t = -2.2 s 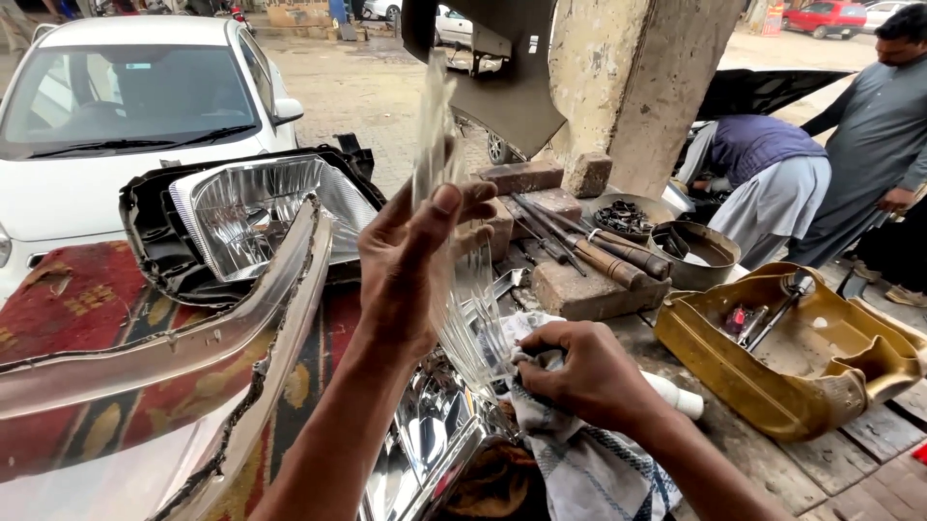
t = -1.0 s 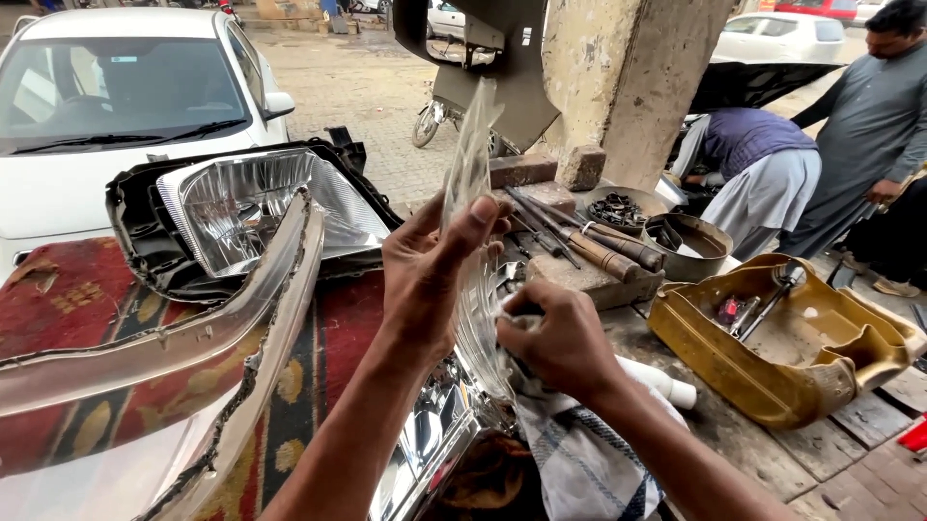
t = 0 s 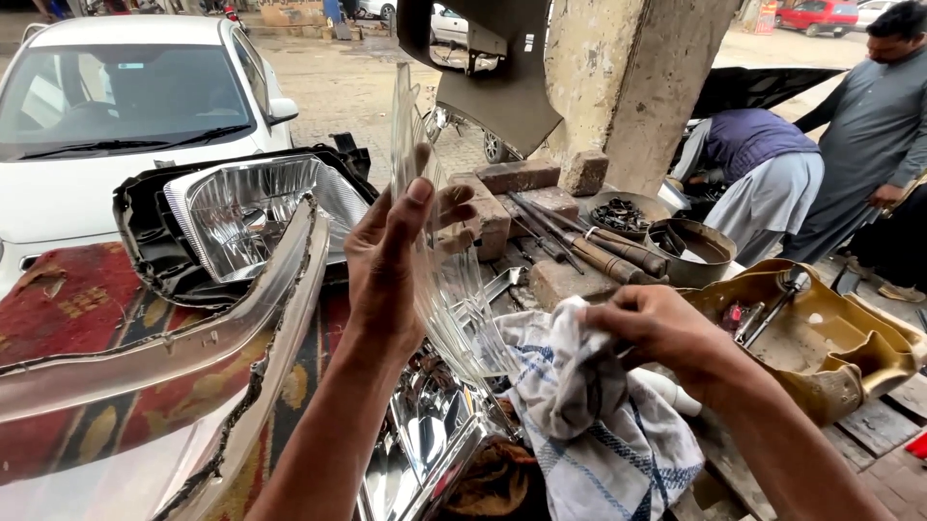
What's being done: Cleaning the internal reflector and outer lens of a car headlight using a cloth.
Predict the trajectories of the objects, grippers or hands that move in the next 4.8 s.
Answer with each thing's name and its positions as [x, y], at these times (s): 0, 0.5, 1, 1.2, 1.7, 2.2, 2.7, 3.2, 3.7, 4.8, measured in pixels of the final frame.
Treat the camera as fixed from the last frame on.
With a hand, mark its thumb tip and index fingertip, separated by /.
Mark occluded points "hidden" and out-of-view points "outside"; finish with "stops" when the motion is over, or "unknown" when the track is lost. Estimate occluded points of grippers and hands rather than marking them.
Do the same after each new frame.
clear ribbed headlight lens: [439, 253] [434, 246] [443, 240] [461, 228] [453, 239] [442, 255] [428, 233] [414, 234] [408, 234] [392, 227]
white cloth with blue checks: [594, 405] [595, 412] [584, 437] [586, 437] [592, 437] [586, 415] [592, 412] [611, 409] [612, 403] [592, 383]
left hand: [426, 182]/[420, 149] [419, 181]/[423, 146] [441, 197]/[440, 146] [475, 212]/[465, 159] [455, 204]/[457, 165] [441, 196]/[436, 172] [411, 176]/[412, 134] [395, 185]/[388, 134] [383, 185]/[380, 144] [353, 165]/[358, 122]
right hand: [579, 316]/[603, 333] [586, 358]/[573, 336] [520, 362]/[527, 336] [515, 367]/[511, 349] [515, 370]/[516, 362] [555, 296]/[565, 284] [577, 309]/[589, 299] [510, 373]/[492, 345] [524, 382]/[504, 342] [637, 305]/[647, 249]

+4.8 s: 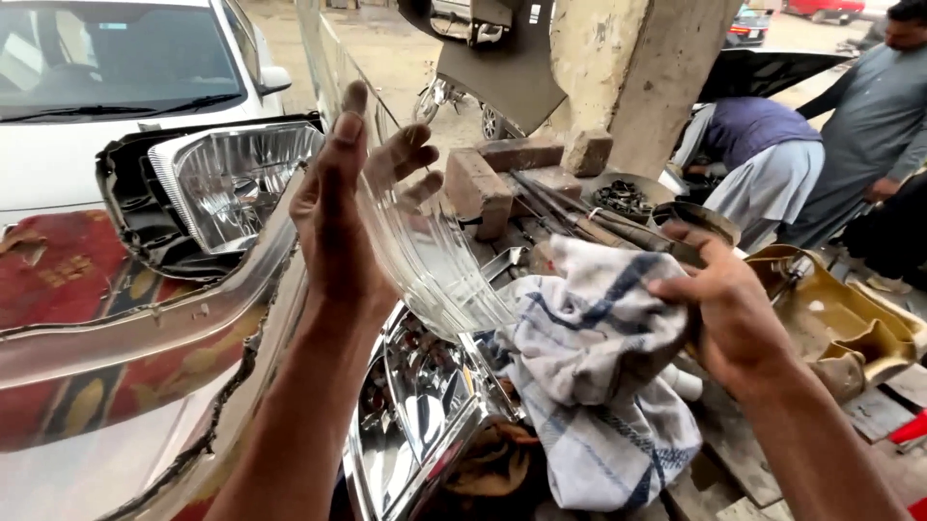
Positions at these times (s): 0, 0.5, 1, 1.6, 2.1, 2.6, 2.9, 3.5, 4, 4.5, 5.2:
clear ribbed headlight lens: [398, 203] [414, 216] [447, 230] [450, 238] [448, 235] [501, 245] [499, 253] [453, 241] [457, 236] [450, 249] [478, 277]
white cloth with blue checks: [601, 369] [599, 385] [598, 363] [598, 366] [593, 357] [568, 376] [544, 352] [605, 376] [600, 373] [590, 353] [582, 381]
left hand: [358, 132]/[361, 86] [371, 142]/[377, 95] [427, 162]/[437, 115] [441, 179]/[450, 147] [420, 176]/[434, 148] [508, 209]/[529, 215] [525, 193]/[517, 180] [435, 177]/[450, 155] [432, 174]/[446, 146] [432, 178]/[469, 172] [497, 171]/[513, 191]
right hand: [652, 291]/[662, 232] [616, 313]/[617, 321] [610, 247]/[610, 276] [436, 409]/[450, 268] [472, 293]/[439, 291] [624, 157]/[499, 148] [604, 166]/[515, 163] [521, 375]/[450, 299] [474, 448]/[450, 294] [463, 389]/[451, 230] [497, 242]/[476, 169]

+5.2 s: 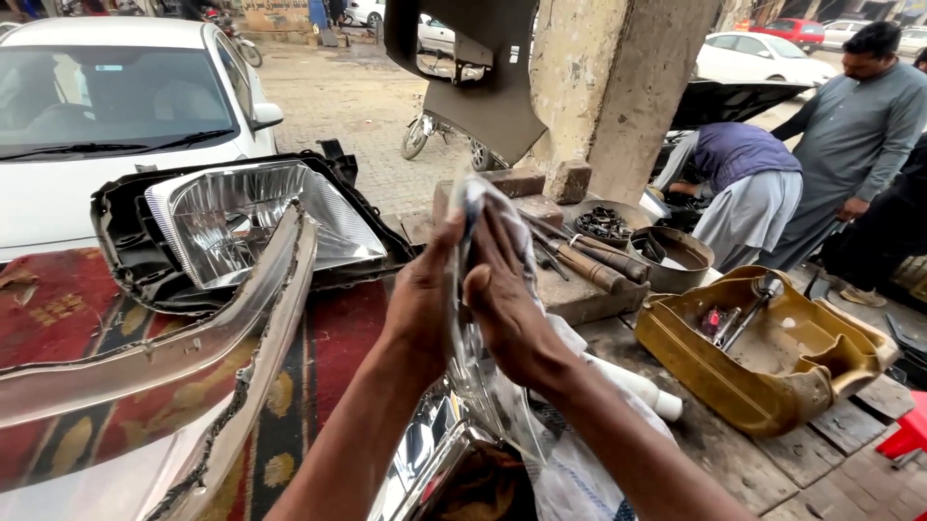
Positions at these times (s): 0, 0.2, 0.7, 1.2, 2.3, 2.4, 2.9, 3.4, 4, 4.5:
clear ribbed headlight lens: [461, 304] [452, 304] [431, 279] [418, 272] [428, 289] [429, 292] [428, 276] [422, 273] [399, 260] [363, 255]
white cloth with blue checks: [558, 398] [554, 359] [560, 396] [560, 380] [558, 393] [548, 428] [572, 397] [573, 390] [597, 409] [562, 400]
left hand: [474, 207]/[492, 223] [476, 204]/[497, 223] [399, 208]/[433, 201] [390, 202]/[422, 189] [396, 208]/[420, 192] [394, 209]/[424, 199] [366, 200]/[375, 167] [396, 211]/[398, 157] [376, 197]/[369, 150] [293, 169]/[310, 134]
right hand: [474, 271]/[456, 205] [467, 290]/[449, 221] [452, 449]/[430, 375] [451, 393]/[446, 290] [519, 443]/[504, 436] [531, 447]/[517, 428] [599, 328]/[595, 307] [606, 312]/[612, 298] [516, 398]/[511, 354] [592, 341]/[586, 325]

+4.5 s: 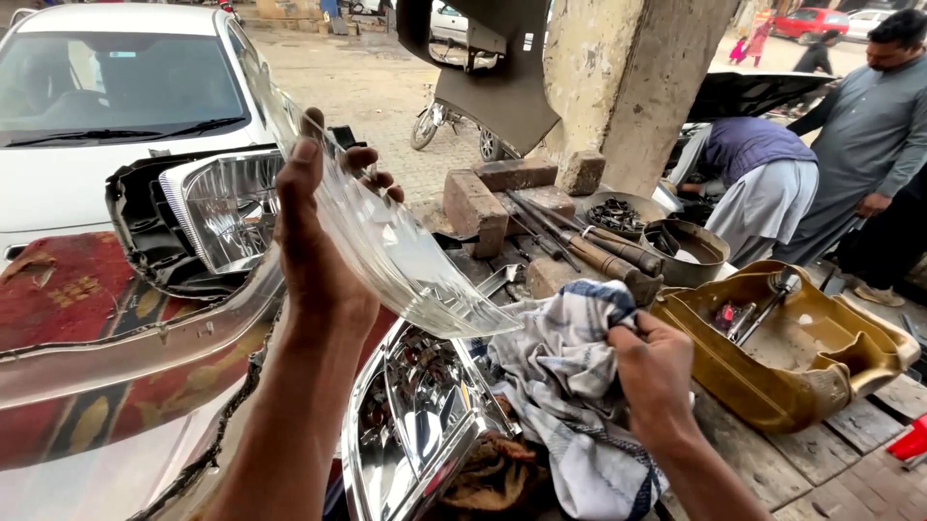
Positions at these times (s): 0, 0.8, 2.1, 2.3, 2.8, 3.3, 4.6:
clear ribbed headlight lens: [377, 239] [476, 221] [446, 246] [425, 233] [442, 247] [426, 243] [427, 222]
white cloth with blue checks: [572, 391] [580, 386] [597, 393] [590, 383] [600, 414] [601, 335] [574, 372]
left hand: [309, 150]/[325, 116] [359, 163]/[396, 192] [350, 184]/[431, 183] [379, 187]/[464, 186] [322, 193]/[403, 191] [299, 203]/[413, 183] [334, 171]/[446, 164]
right hand: [604, 332]/[598, 316] [584, 298]/[583, 292] [496, 272]/[493, 227] [458, 278]/[444, 231] [530, 284]/[525, 242] [714, 233]/[719, 193] [483, 278]/[469, 224]

